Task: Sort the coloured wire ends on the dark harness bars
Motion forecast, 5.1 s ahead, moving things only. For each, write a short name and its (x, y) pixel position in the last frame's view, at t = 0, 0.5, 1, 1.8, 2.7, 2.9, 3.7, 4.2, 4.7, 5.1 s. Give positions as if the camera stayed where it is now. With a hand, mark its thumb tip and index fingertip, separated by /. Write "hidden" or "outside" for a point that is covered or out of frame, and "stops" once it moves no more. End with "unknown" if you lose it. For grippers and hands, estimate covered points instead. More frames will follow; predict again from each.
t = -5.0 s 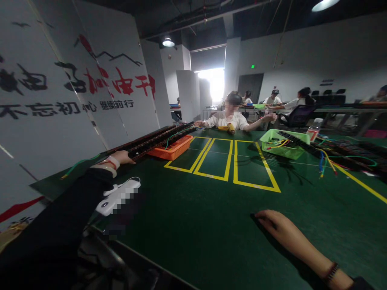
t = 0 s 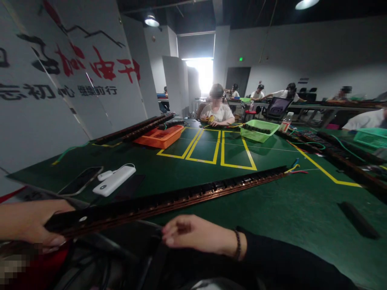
dark harness bar with coloured wire ends: hidden (176, 192) (198, 179) (183, 163) (172, 161) (175, 161) (172, 158) (173, 159) stops
right hand: (167, 245)/(163, 233) (229, 187)/(222, 173) (228, 184)/(220, 168) (181, 170)/(184, 164) (246, 172)/(244, 173) (248, 180)/(246, 182) (233, 182)/(234, 185) (234, 184)/(233, 187) (236, 181)/(235, 183) (238, 188)/(234, 187)

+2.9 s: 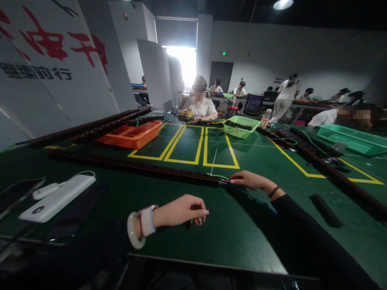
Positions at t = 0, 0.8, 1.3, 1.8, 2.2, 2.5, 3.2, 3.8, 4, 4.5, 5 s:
left hand: (210, 213)/(206, 219) (219, 181)/(230, 191) (216, 182)/(220, 183) (215, 180)/(220, 183) (215, 180)/(218, 185) (215, 183)/(219, 184) (216, 180)/(220, 185) (215, 181)/(221, 185) (215, 181)/(221, 184) (216, 181)/(223, 184) (215, 183)/(219, 185)
right hand: (231, 182)/(228, 183) (216, 185)/(217, 187) (217, 187)/(216, 190) (218, 184)/(217, 186) (220, 191)/(217, 190) (219, 188)/(224, 185) (225, 182)/(225, 184) (223, 178)/(222, 176) (230, 188)/(227, 184) (229, 181)/(227, 180) (228, 184)/(226, 183)

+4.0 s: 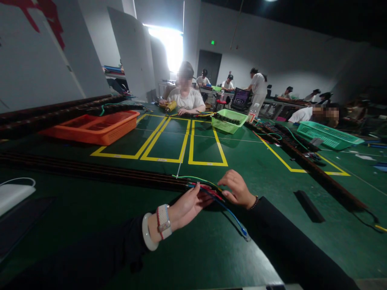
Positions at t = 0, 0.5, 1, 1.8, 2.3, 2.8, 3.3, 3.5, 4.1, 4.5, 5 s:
left hand: (202, 183)/(208, 187) (202, 184)/(210, 187) (201, 185)/(206, 188) (204, 185)/(209, 188) (210, 191)/(210, 201) (211, 192)/(212, 200) (211, 192)/(213, 201) (210, 192)/(213, 201) (205, 188)/(213, 191) (203, 184)/(205, 186) (202, 186)/(205, 186)
right hand: (218, 192)/(215, 187) (217, 183)/(215, 181) (216, 186)/(214, 184) (215, 196)/(206, 187) (219, 198)/(210, 192) (222, 173)/(217, 173) (209, 180)/(209, 185) (209, 181)/(209, 188) (209, 189)/(209, 192) (205, 195)/(203, 190) (208, 201)/(201, 186)

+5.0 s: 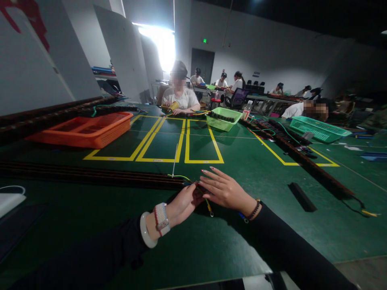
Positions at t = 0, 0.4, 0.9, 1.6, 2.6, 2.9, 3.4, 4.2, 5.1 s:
left hand: (199, 184)/(202, 184) (199, 184)/(202, 184) (198, 181)/(202, 184) (198, 180)/(206, 185) (200, 181)/(206, 186) (199, 181)/(204, 184) (198, 181)/(202, 184) (203, 186)/(206, 192) (206, 187)/(207, 194)
right hand: (205, 198)/(198, 184) (204, 203)/(197, 183) (206, 210)/(204, 195) (218, 177)/(213, 174) (214, 193)/(209, 192) (213, 181)/(211, 181) (211, 195)/(209, 187) (215, 192)/(206, 185) (209, 176)/(205, 174)

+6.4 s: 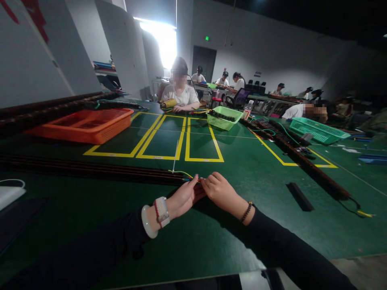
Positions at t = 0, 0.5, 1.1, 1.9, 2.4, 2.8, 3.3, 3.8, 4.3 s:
dark harness bar with coloured wire ends: (97, 171) (95, 170) (87, 171) (84, 169) (82, 169) (82, 169) (89, 169) stops
right hand: (205, 187)/(201, 185) (204, 193)/(207, 189) (213, 175)/(210, 175) (211, 174)/(207, 172) (210, 189)/(203, 186) (212, 177)/(207, 174) (210, 185)/(207, 182) (212, 188)/(202, 180) (214, 185)/(205, 175)

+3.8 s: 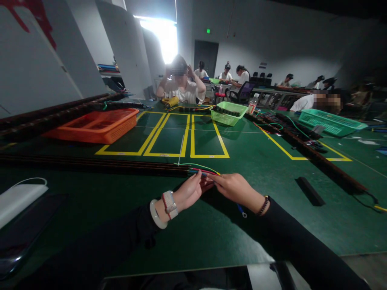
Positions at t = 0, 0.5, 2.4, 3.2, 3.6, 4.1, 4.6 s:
dark harness bar with coloured wire ends: (100, 167) (100, 165) (92, 165) (98, 165) stops
left hand: (204, 172)/(209, 173) (207, 176)/(213, 181) (201, 169)/(209, 169) (203, 170)/(205, 175) stops
right hand: (218, 184)/(208, 175) (219, 180)/(211, 171) (204, 175)/(204, 177) (207, 181)/(208, 179) (207, 188)/(208, 184) (215, 174)/(218, 176) (213, 166)/(217, 167)

